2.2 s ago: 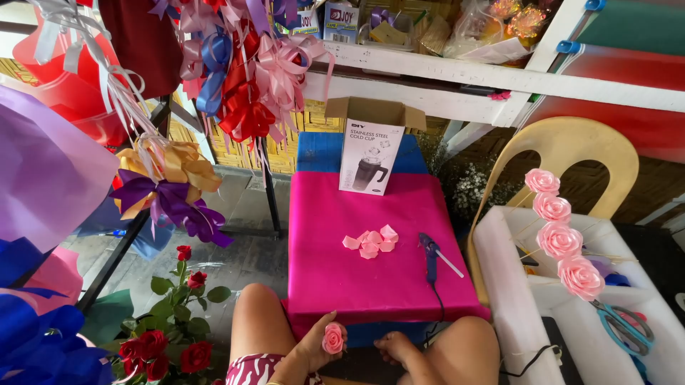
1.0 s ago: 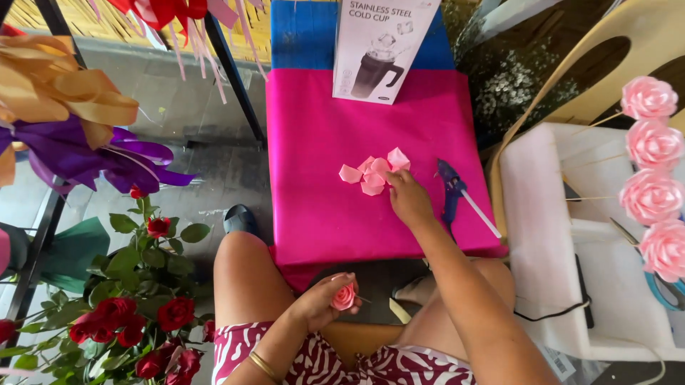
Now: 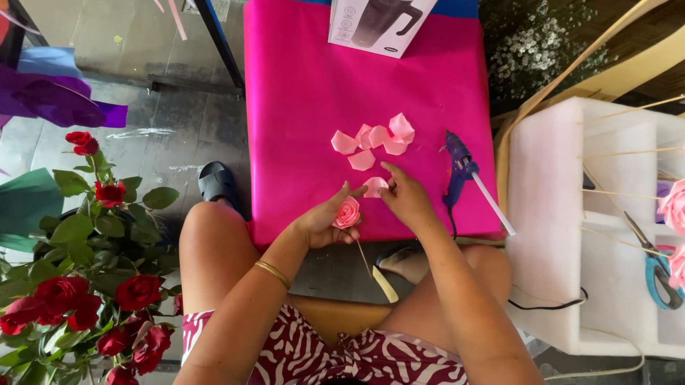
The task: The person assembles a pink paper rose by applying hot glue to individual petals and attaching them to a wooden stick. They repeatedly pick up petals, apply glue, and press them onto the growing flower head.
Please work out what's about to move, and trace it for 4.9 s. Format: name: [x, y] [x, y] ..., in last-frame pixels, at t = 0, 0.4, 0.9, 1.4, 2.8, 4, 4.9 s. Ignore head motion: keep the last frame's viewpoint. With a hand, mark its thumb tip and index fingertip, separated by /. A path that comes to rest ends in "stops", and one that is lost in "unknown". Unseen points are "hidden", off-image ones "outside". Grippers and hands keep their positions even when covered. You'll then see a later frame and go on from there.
pink rose on a wooden stick: [346, 213] [346, 214] [347, 214] [348, 212] [349, 212] [358, 238] [417, 269]
blue hot glue gun: [461, 163] [461, 163] [431, 183] [407, 203] [462, 181] [474, 159] [474, 159]
pink folded petal: [375, 187] [376, 187] [376, 187] [376, 187] [376, 187] [397, 185] [448, 259]
left hand: [346, 181]/[365, 189] [346, 182]/[367, 189] [346, 182]/[367, 190] [347, 182]/[366, 190] [348, 181]/[367, 187] [360, 232]/[375, 221] [389, 278]/[410, 223]
right hand: [382, 194]/[383, 166] [447, 199]/[459, 214] [421, 192]/[425, 198] [398, 215]/[413, 216] [452, 185]/[457, 192] [404, 194]/[409, 188] [451, 267]/[467, 275]

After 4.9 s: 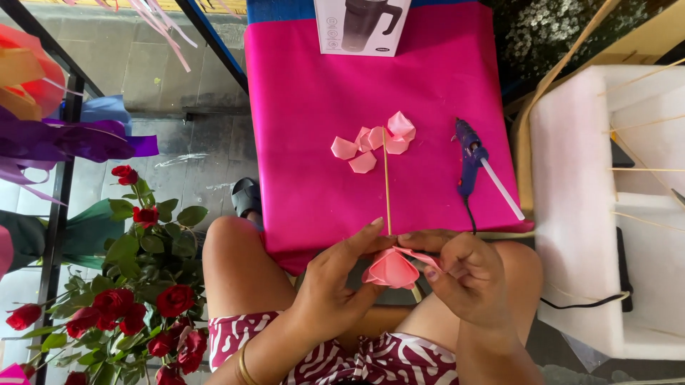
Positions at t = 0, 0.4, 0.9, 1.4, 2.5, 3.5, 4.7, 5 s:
pink rose on a wooden stick: [392, 268] [392, 268] [381, 260] [389, 251] [391, 259] [348, 231] [350, 180] [350, 179]
pink folded petal: [418, 257] [418, 261] [405, 234] [405, 237] [402, 257] hidden hidden hidden
pink folded petal: [363, 163] [363, 163] [363, 163] [363, 163] [363, 163] [363, 163] [378, 188] [381, 187]
left hand: [369, 279]/[378, 223] [371, 280]/[385, 222] [387, 260]/[385, 232] [384, 246]/[389, 234] [379, 257]/[383, 245] [296, 210]/[355, 192] [368, 192]/[351, 170] [371, 194]/[349, 170]
right hand: [429, 265]/[445, 273] [425, 267]/[441, 273] [435, 244]/[422, 222] [415, 246]/[406, 242] [403, 254]/[398, 251] [380, 183]/[376, 175] [387, 186]/[381, 162] [440, 202]/[457, 215]

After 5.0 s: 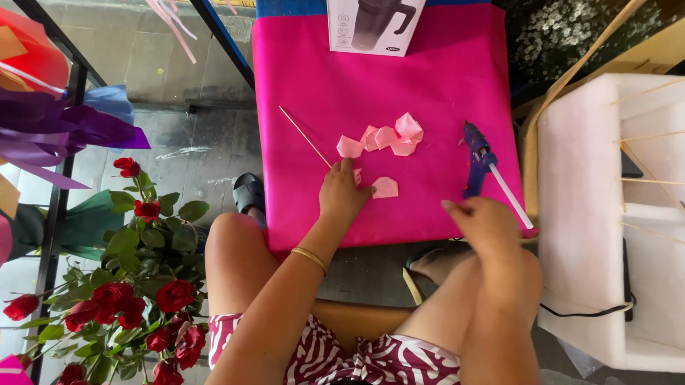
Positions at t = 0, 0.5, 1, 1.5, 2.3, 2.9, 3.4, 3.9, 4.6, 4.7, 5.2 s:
pink rose on a wooden stick: [353, 178] [353, 176] [353, 174] [354, 174] [354, 174] [354, 174] [353, 176] [352, 236] [395, 281] [395, 281] [396, 289]
blue hot glue gun: [478, 152] [472, 158] [416, 201] [412, 200] [433, 198] [470, 152] stops
pink folded petal: [384, 188] [384, 188] [384, 188] [384, 188] [384, 188] [384, 188] [385, 188] [439, 202] [425, 270] [426, 270] [422, 282]
left hand: [374, 193]/[353, 168] [373, 192]/[351, 167] [376, 192]/[352, 165] [375, 192]/[352, 166] [374, 192]/[352, 166] [376, 191]/[351, 166] [373, 192]/[351, 167] [355, 237]/[365, 211] [373, 288]/[384, 238] [372, 289]/[386, 238] [389, 293]/[396, 247]
right hand: [444, 204]/[460, 218] [462, 168]/[467, 168] [406, 208]/[421, 210] [404, 210]/[418, 209] [424, 205]/[440, 208] [458, 155]/[473, 156] [386, 187]/[395, 173] [444, 203]/[455, 209] [429, 278]/[445, 281] [429, 278]/[444, 282] [425, 284]/[439, 285]

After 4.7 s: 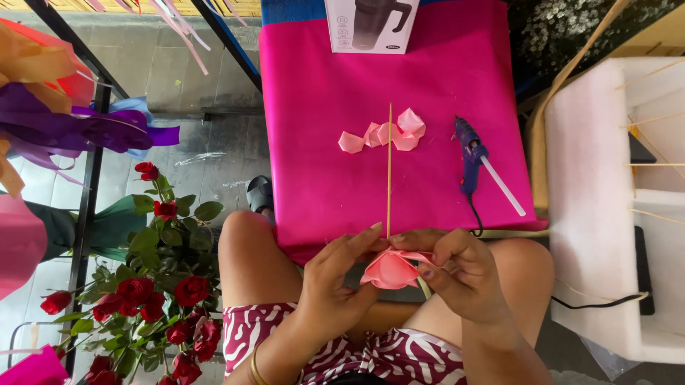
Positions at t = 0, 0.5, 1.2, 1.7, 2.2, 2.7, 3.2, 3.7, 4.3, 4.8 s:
pink rose on a wooden stick: [390, 269] [390, 276] [378, 255] [380, 247] [393, 273] [391, 278] [383, 257] [360, 245] [316, 239] [323, 240]
pink folded petal: [417, 257] [413, 267] [405, 239] [398, 243] hidden hidden hidden hidden hidden hidden
pink folded petal: [350, 142] [350, 142] [350, 142] [350, 142] [350, 142] [350, 142] [350, 142] [350, 142] [350, 142] [368, 167]
left hand: [369, 278]/[379, 227] [384, 281]/[390, 236] [382, 254]/[385, 234] [379, 248]/[372, 229] [388, 269]/[383, 257] [370, 270]/[378, 264] [389, 259]/[401, 226] [342, 230]/[376, 212] [293, 223]/[330, 210] [272, 209]/[339, 202]
right hand: [422, 265]/[437, 268] [417, 271]/[431, 272] [415, 248]/[404, 237] [404, 250]/[393, 245] [398, 264]/[398, 243] [402, 261]/[396, 255] [395, 253]/[416, 261] [399, 279]/[402, 253] [359, 146]/[338, 120] [357, 163]/[342, 152]

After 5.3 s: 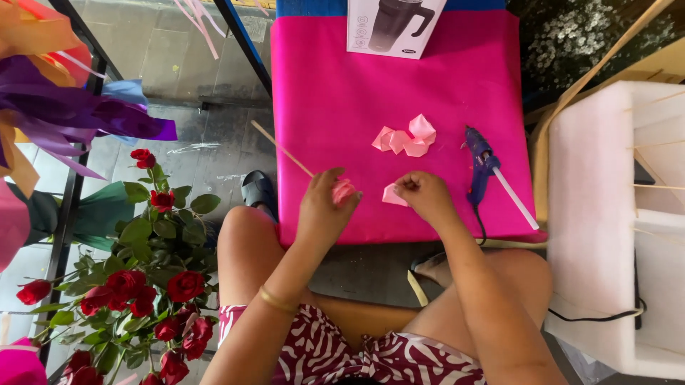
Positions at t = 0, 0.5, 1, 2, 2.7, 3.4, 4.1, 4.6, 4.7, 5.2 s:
pink rose on a wooden stick: [342, 192] [366, 180] [365, 178] [366, 178] [365, 178] [364, 179] [376, 191] [405, 274] [409, 282] [418, 292]
blue hot glue gun: [482, 157] [482, 157] [479, 157] [426, 206] [445, 204] [479, 156] [494, 160] stops
pink folded petal: [394, 195] [394, 195] [394, 194] [394, 194] [394, 194] [394, 194] [408, 192] [455, 261] [453, 272] [449, 284]
left hand: [359, 196]/[342, 171] [383, 199]/[366, 165] [382, 199]/[363, 162] [384, 199]/[363, 164] [383, 199]/[363, 163] [382, 200]/[362, 164] [386, 199]/[379, 177] [402, 281]/[412, 249] [394, 285]/[417, 260] [397, 292]/[409, 247]
right hand: [399, 189]/[398, 185] [404, 189]/[405, 170] [459, 167]/[480, 169] [419, 218]/[434, 221] [440, 215]/[450, 212] [462, 194]/[488, 206] [415, 198]/[417, 192] [466, 273]/[477, 273] [462, 283]/[476, 285] [453, 290]/[466, 294]

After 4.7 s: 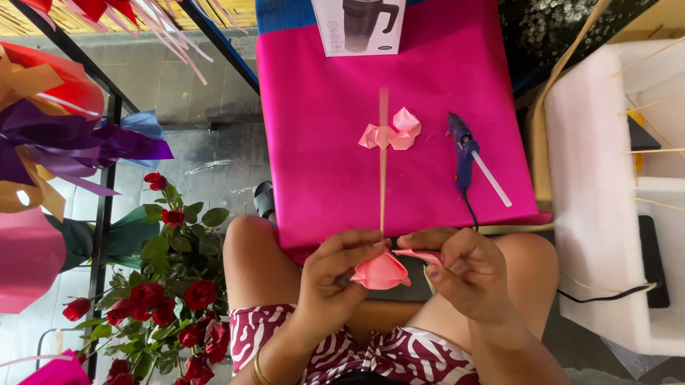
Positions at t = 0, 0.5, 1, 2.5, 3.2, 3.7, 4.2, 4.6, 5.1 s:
pink rose on a wooden stick: [380, 269] [386, 278] [382, 271] [381, 231] [388, 260] [388, 261] [387, 260] [381, 243] [372, 237]
pink folded petal: [418, 256] [412, 267] [404, 259] [396, 225] hidden hidden hidden hidden hidden
left hand: [369, 275]/[383, 248] [371, 281]/[372, 236] [380, 272]/[386, 241] [382, 231]/[370, 208] [372, 254]/[380, 248] [372, 255]/[378, 252] [372, 253]/[377, 250] [381, 247]/[381, 197] [344, 210]/[367, 185]
right hand: [430, 266]/[444, 267] [419, 274]/[431, 276] [416, 276]/[411, 257] [412, 227]/[395, 227] [397, 247]/[397, 239] [398, 245]/[394, 241] [400, 244]/[395, 243] [387, 239]/[401, 219] [389, 255]/[392, 229]

